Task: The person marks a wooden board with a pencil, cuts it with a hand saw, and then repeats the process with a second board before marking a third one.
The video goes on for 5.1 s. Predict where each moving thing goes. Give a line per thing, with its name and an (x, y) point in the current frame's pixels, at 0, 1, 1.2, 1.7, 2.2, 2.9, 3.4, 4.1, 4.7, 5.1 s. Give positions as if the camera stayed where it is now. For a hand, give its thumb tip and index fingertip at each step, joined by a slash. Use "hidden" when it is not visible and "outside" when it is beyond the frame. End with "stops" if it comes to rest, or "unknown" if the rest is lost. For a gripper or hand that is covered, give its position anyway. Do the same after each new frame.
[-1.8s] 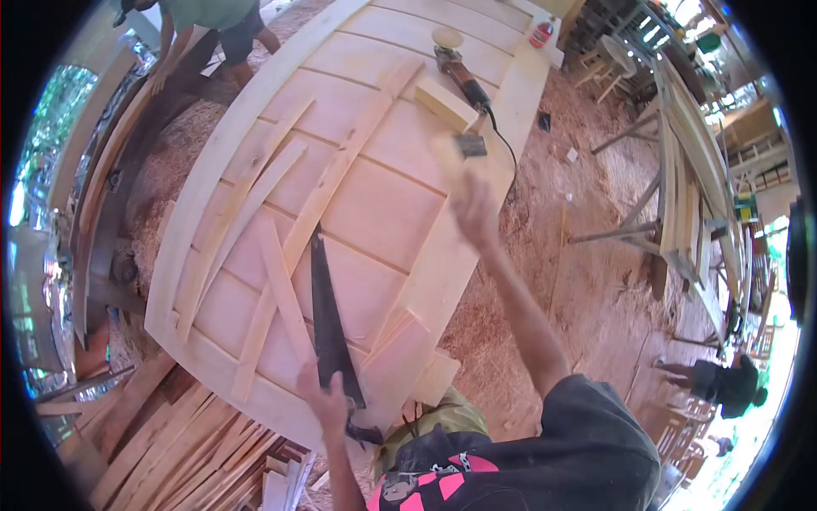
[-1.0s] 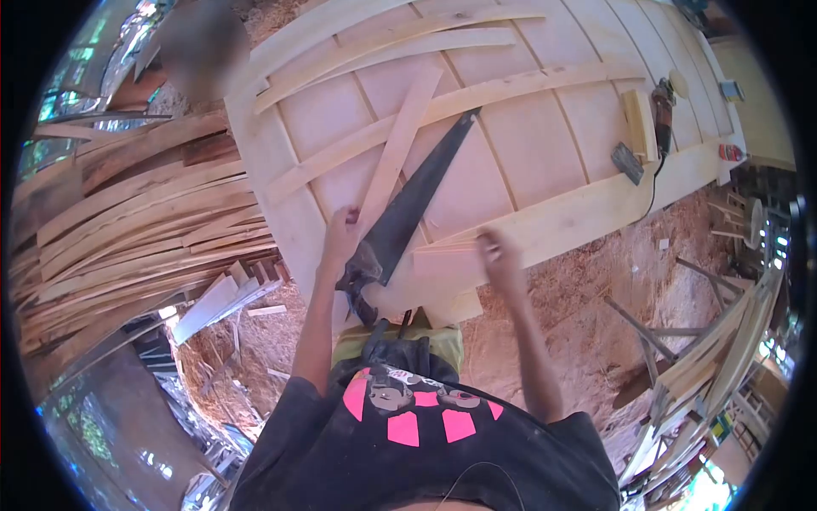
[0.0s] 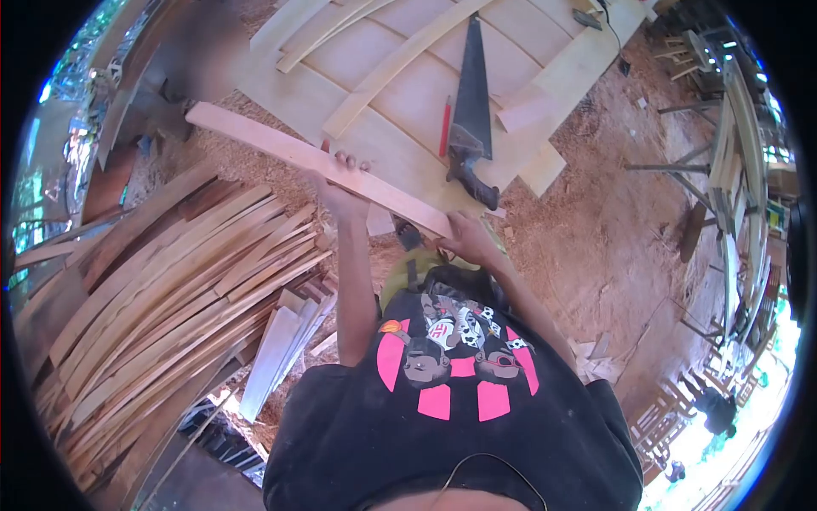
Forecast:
long pinkish wooden board: (322, 166) (375, 185) (333, 124) (459, 118) (524, 194) (466, 222) (412, 167) (400, 169) (412, 181) (418, 183)
short pinkish wood strip: (526, 111) (526, 111) (526, 111) (526, 111) (526, 111) (526, 111) (526, 111) (523, 99) (472, 226) (482, 232)
left hand: (301, 169)/(326, 144) (357, 179)/(360, 175) (361, 141)/(362, 130) (395, 140)/(380, 119) (414, 187)/(406, 173) (481, 241)/(477, 221) (392, 164)/(390, 145) (502, 116)/(503, 86) (444, 224)/(473, 211) (457, 230)/(481, 217)
right hand: (438, 242)/(448, 211) (505, 247)/(501, 248) (519, 234)/(515, 234) (612, 202)/(604, 190) (637, 278)/(652, 249) (550, 298)/(551, 294) (487, 240)/(488, 239) (539, 222)/(538, 220) (495, 257)/(497, 253) (496, 259)/(499, 257)

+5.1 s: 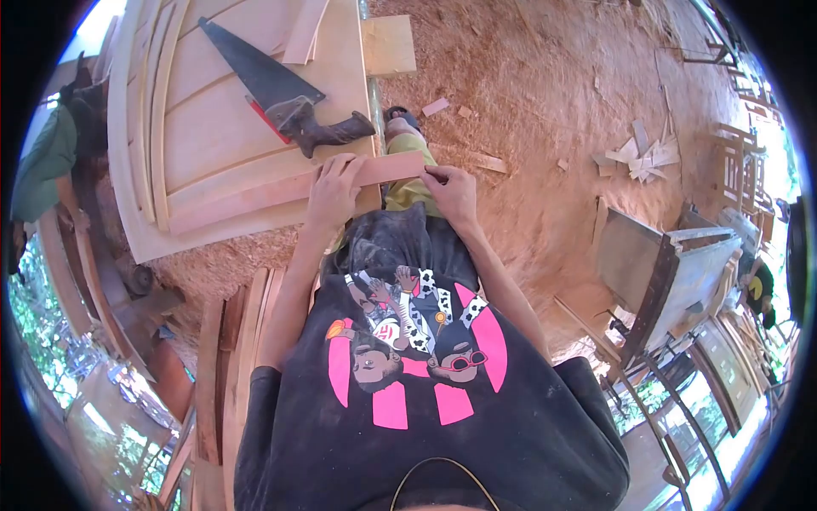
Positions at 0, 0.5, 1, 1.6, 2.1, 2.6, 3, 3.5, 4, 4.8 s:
long pinkish wooden board: (294, 189) (302, 189) (304, 189) (271, 197) (278, 196) (259, 203) (259, 202) (261, 202) stops
red pencil: (268, 120) (268, 120) (268, 120) (268, 120) (268, 120) (268, 120) (268, 120) (268, 120) (268, 120) (286, 139)
short pinkish wood strip: (380, 169) (391, 171) (402, 169) (376, 174) (405, 172) (363, 168) (363, 167) (364, 168) (357, 174) (372, 171)
left hand: (358, 192)/(364, 158) (368, 189)/(377, 159) (394, 185)/(405, 156) (348, 190)/(349, 166) (365, 187)/(362, 168) (402, 182)/(402, 162) (412, 180)/(408, 165) (413, 180)/(410, 164) (398, 179)/(401, 163) (398, 170)/(401, 159)
right hand: (424, 176)/(428, 168) (430, 181)/(431, 171) (429, 178)/(430, 169) (424, 174)/(429, 165) (426, 173)/(433, 166) (420, 172)/(427, 164) (420, 171)/(423, 165) (418, 170)/(424, 165) (419, 165)/(430, 161) (257, 138)/(259, 140)

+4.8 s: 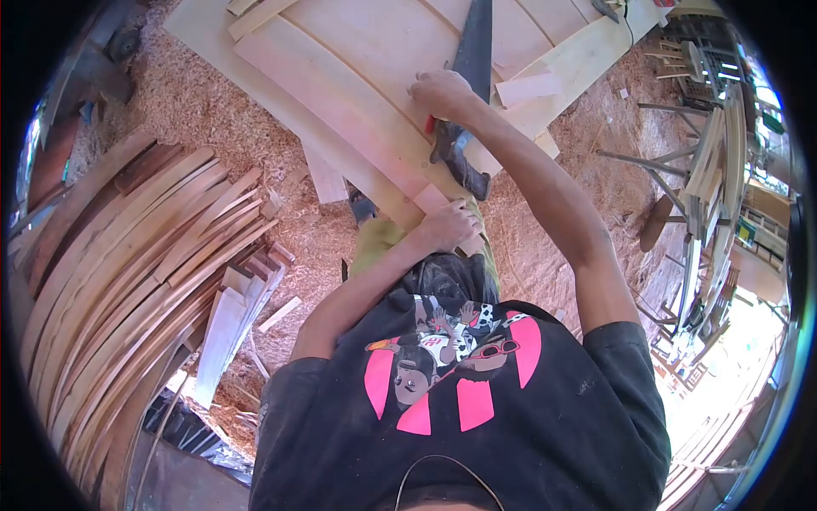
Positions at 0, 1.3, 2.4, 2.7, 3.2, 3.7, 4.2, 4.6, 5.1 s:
long pinkish wooden board: (361, 137) (362, 138) (362, 139) (363, 140) (375, 145) stops
red pencil: (429, 123) (432, 89) (431, 176) (432, 183) (448, 165) (438, 167) (426, 168) (434, 164) (443, 160)
right hand: (423, 97)/(417, 97) (444, 88)/(437, 79) (439, 169)/(444, 170) (442, 171)/(446, 176) (442, 161)/(444, 162) (428, 167)/(431, 163) (422, 185)/(422, 180) (425, 182)/(424, 179) (427, 180)/(426, 176)

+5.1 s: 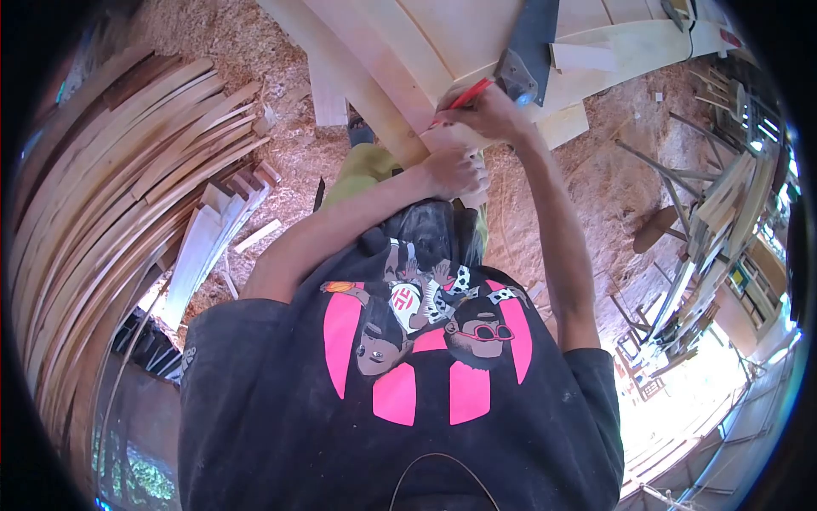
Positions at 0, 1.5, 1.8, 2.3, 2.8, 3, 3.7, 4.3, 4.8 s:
long pinkish wooden board: (386, 72) (381, 62) (392, 73) (390, 69) (424, 115) (429, 128) (437, 143) (436, 134) (434, 134)
hand saw: (529, 54) (529, 54) (541, 50) (616, 140) (552, 315) (525, 320) (472, 299) (435, 293) (430, 298)
red pencil: (462, 100) (500, 13) (500, 13) (500, 13) (500, 13) (500, 13) (500, 13) (500, 13) hidden
short pinkish wood strip: (448, 148) (460, 141) (440, 3) outside stops
left hand: (470, 185)/(476, 182) (472, 162)/(503, 153) (459, 39)/(495, 21) (407, 127)/(440, 103) (435, 164)/(464, 150) (435, 173)/(466, 161) (460, 177)/(473, 167) (481, 183)/(470, 154) (479, 182)/(466, 154)
right hand: (440, 117)/(440, 113) (527, 39)/(543, 33) (504, 118)/(549, 102) (558, 191)/(615, 179) (520, 330)/(515, 330) (491, 342)/(489, 340) (418, 353)/(438, 338) (383, 339)/(416, 327) (375, 346)/(411, 338)

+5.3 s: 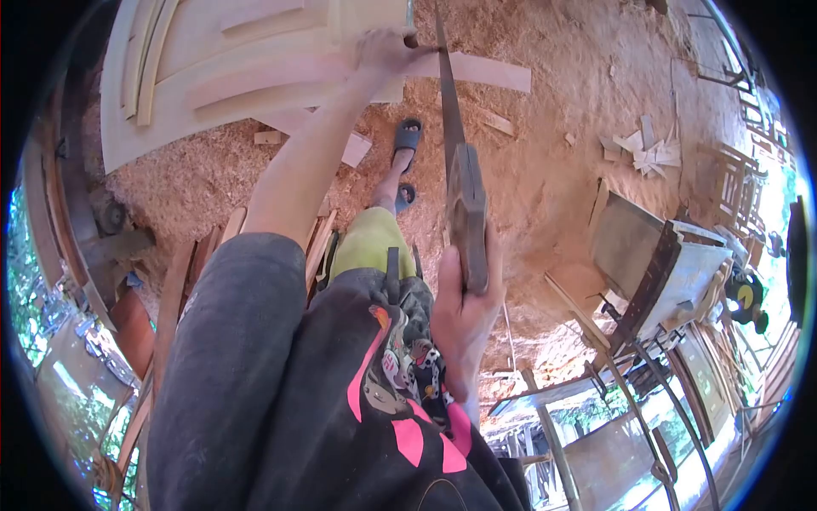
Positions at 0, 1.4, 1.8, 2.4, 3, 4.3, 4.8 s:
hand saw: (458, 153) (458, 156) (464, 149) (466, 151) (450, 85) (472, 145) (475, 147)
right hand: (453, 254)/(479, 220) (457, 251)/(491, 213) (460, 246)/(489, 209) (460, 245)/(494, 203) (448, 157)/(471, 134) (472, 259)/(504, 214) (478, 254)/(507, 210)

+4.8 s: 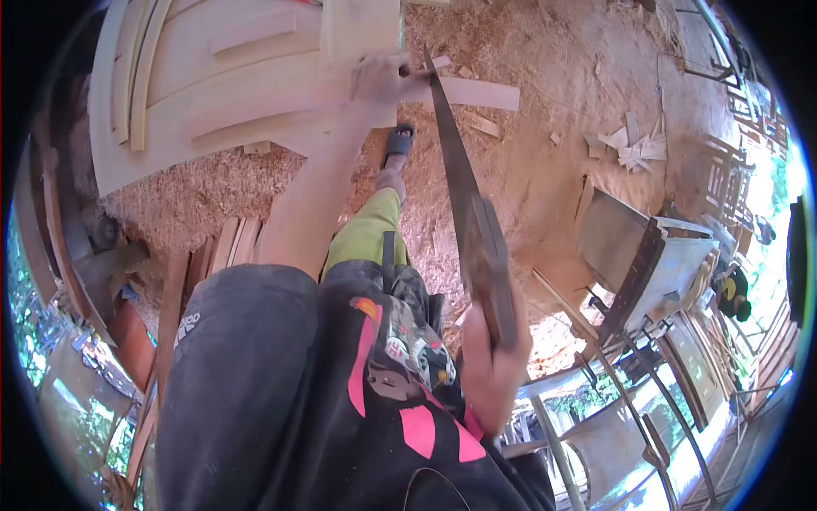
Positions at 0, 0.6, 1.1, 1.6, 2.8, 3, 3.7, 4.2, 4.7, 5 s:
long pinkish wooden board: (354, 91) (353, 90) (353, 88) (350, 91) (348, 92) (351, 91) (352, 92) (352, 93) (355, 94) (310, 98)
hand saw: (470, 204) (469, 198) (467, 191) (475, 210) (442, 107) (454, 141) (478, 219) (476, 238) (480, 244) (451, 154)
right hand: (471, 291)/(496, 250) (467, 288)/(492, 245) (472, 283)/(494, 242) (482, 299)/(504, 255) (451, 173)/(463, 157) (460, 220)/(475, 196) (484, 299)/(502, 259) (483, 330)/(506, 288) (478, 326)/(499, 286) (452, 181)/(459, 177)

